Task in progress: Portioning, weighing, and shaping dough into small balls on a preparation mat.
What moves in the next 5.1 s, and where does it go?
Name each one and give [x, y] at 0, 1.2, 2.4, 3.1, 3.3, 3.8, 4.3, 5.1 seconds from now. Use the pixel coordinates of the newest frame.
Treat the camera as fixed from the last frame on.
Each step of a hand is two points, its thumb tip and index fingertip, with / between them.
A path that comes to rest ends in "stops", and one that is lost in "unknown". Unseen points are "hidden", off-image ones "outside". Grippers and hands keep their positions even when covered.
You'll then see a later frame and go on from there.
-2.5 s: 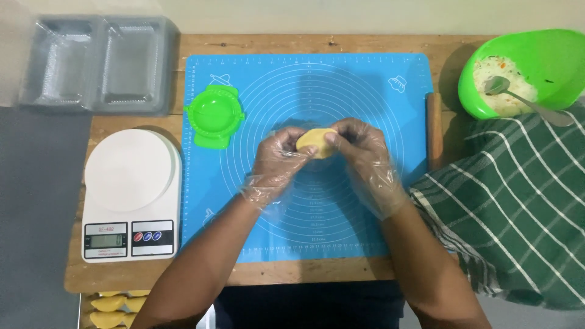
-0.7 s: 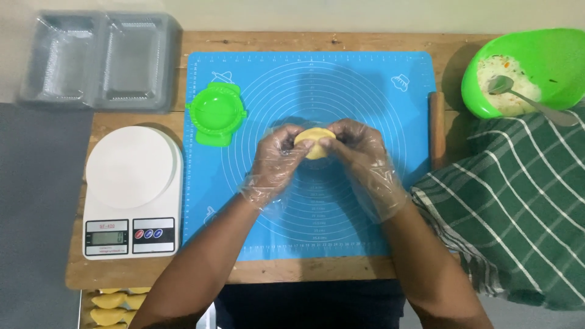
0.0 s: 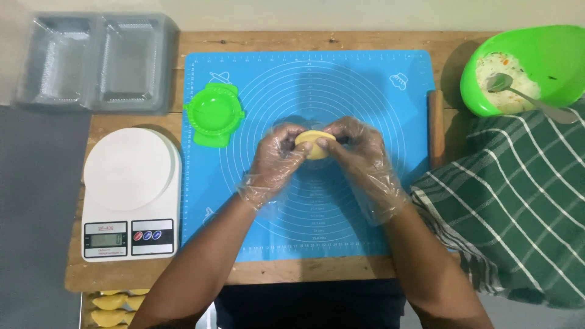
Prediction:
left hand: [317, 146]/[311, 132] [314, 139]/[307, 132] [317, 139]/[313, 136] [319, 148]/[311, 137] [314, 145]/[308, 137] [314, 142]/[308, 132] [312, 138]/[307, 129] [306, 133]/[303, 127]

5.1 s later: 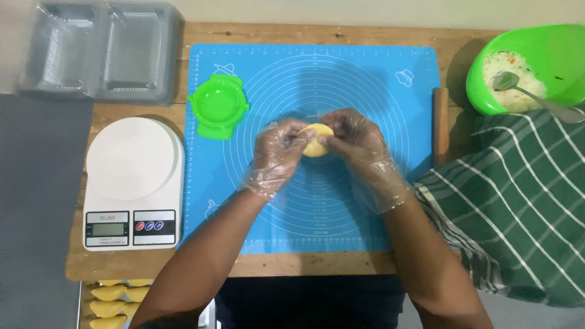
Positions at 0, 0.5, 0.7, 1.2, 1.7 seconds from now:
yellow dough disc: [315, 140] [323, 148] [323, 148] hidden hidden
left hand: [313, 127]/[309, 121] [315, 131]/[307, 115] [326, 97]/[306, 42] [372, 124]/[368, 88] [422, 102]/[407, 16]
right hand: [312, 137]/[317, 121] [338, 116]/[345, 105] [379, 97]/[375, 96] [397, 95]/[390, 97] [396, 96]/[392, 98]

